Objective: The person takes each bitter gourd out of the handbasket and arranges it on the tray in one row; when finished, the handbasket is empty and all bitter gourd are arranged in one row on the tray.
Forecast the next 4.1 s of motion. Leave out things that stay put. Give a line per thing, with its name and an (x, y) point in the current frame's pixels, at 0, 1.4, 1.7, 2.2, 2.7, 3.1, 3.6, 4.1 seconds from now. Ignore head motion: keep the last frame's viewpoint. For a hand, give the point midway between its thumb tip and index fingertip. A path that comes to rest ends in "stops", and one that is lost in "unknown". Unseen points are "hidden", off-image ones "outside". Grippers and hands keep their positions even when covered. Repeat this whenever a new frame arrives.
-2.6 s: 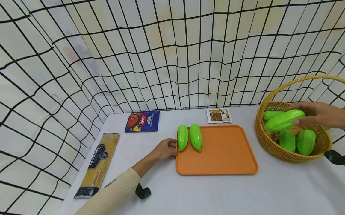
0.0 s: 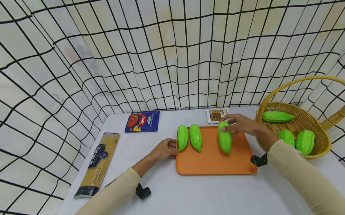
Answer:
green bitter gourd: (225, 137) (208, 134) (207, 134) (205, 135) stops
right hand: (213, 126) (198, 123) (197, 124) (195, 126) (193, 127) (193, 127) (196, 125) (206, 120)

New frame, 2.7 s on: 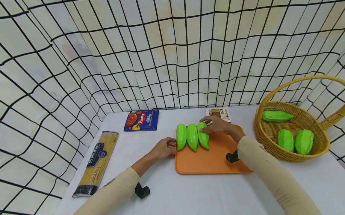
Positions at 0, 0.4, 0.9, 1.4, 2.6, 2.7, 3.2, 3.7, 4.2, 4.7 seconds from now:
right hand: (193, 126) (193, 126) (196, 124) (206, 119) (251, 125) (255, 124) (265, 120) (265, 124) (261, 124) (265, 128)

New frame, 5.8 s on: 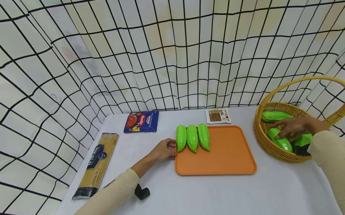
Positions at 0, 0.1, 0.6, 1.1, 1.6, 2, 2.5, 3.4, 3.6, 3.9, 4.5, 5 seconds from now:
green bitter gourd: (280, 140) (280, 140) (280, 138) (280, 135) (285, 133) (286, 133) (285, 135) (275, 140) (270, 140) (261, 141) (243, 141) (234, 140)
right hand: (265, 133) (265, 132) (265, 130) (265, 126) (269, 122) (270, 121) (268, 122) (258, 127) (254, 128) (245, 129) (229, 129) (221, 128)

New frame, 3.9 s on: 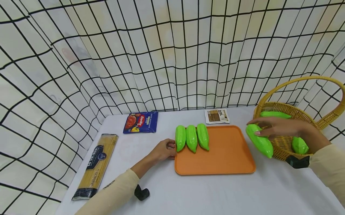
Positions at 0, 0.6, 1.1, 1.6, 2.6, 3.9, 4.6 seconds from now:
green bitter gourd: (259, 140) (242, 140) (233, 139) (227, 139) (219, 137) (214, 136) (215, 135)
right hand: (244, 129) (228, 129) (219, 129) (214, 128) (207, 126) (203, 126) (206, 127)

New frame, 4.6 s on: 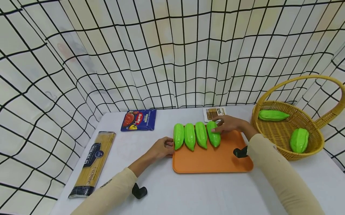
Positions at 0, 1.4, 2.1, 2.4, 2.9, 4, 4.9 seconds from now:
green bitter gourd: (273, 115) (273, 115) (273, 115) (273, 115) (271, 115) (270, 123) (271, 123)
right hand: (205, 125) (235, 126) (259, 116) (261, 113) (261, 110) (265, 114) (260, 118)

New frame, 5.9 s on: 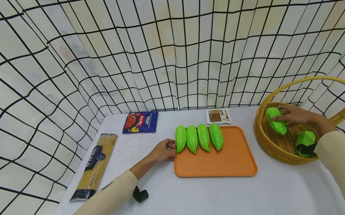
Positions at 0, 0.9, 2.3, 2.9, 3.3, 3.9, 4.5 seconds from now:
green bitter gourd: (277, 121) (283, 123) (282, 137) (262, 140) (251, 141) (238, 138) (233, 135)
right hand: (266, 114) (273, 113) (267, 125) (249, 130) (238, 133) (226, 129) (221, 127)

